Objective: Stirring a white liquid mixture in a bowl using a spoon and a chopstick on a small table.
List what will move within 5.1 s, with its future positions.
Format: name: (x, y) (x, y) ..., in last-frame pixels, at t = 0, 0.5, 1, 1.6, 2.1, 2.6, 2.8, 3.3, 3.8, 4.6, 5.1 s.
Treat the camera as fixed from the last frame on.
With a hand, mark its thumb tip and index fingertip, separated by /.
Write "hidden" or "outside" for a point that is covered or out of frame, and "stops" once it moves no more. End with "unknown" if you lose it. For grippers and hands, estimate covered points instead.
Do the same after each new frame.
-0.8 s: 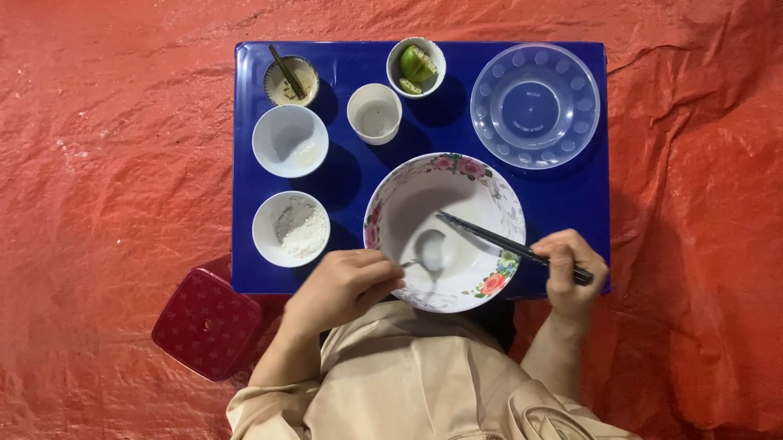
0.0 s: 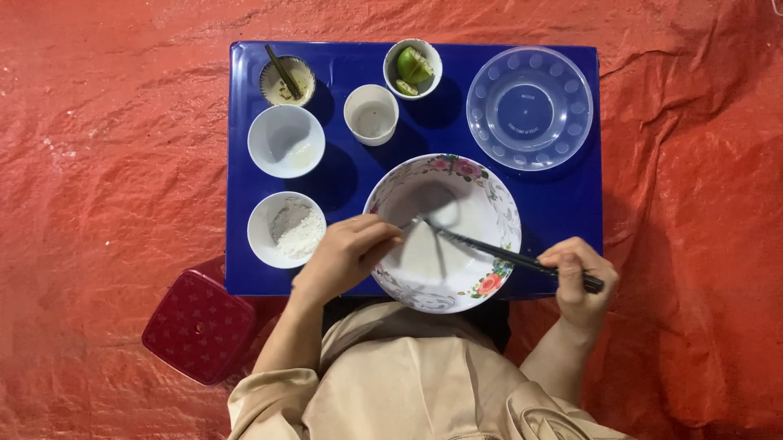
metal spoon: (407, 226) (424, 257) (394, 219) (405, 215) (436, 251) (380, 234) (381, 266) (425, 221) (387, 274) (379, 231) (407, 219)
black chopsticks: (519, 259) (522, 245) (529, 255) (528, 258) (537, 251) (539, 253) (533, 248) (547, 250) (527, 245) (538, 263) (530, 268)
left hand: (397, 237)/(403, 240) (407, 274)/(403, 277) (379, 238)/(383, 241) (391, 232)/(389, 237) (421, 268)/(420, 271) (367, 254)/(364, 259) (371, 280)/(366, 288) (411, 241)/(406, 246) (380, 286)/(375, 294) (367, 238)/(367, 235) (392, 229)/(391, 232)
right hand: (566, 244)/(541, 265) (572, 234)/(543, 254) (580, 246)/(550, 265) (576, 248)/(549, 265) (589, 246)/(558, 260) (593, 249)/(561, 264) (586, 245)/(554, 259) (610, 254)/(571, 266) (577, 241)/(547, 257) (585, 254)/(559, 268) (576, 253)/(550, 275)

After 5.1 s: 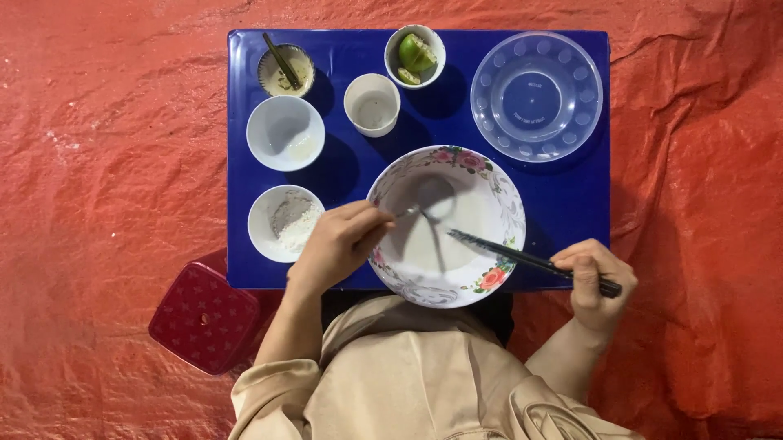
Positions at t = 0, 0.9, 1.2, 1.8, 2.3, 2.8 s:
metal spoon: (407, 213) (398, 221) (399, 215) (388, 198) (442, 247) (418, 278)
black chopsticks: (533, 262) (528, 251) (542, 253) (557, 262) (572, 280) (576, 298)
left hand: (392, 222)/(391, 226) (380, 237)/(382, 231) (381, 231)/(381, 227) (378, 251)/(365, 243) (420, 291)/(413, 284) (402, 307)/(402, 304)
right hand: (582, 247)/(554, 269) (575, 248)/(551, 258) (594, 248)/(567, 258) (617, 270)/(587, 272) (667, 299)/(620, 300) (668, 320)/(618, 314)

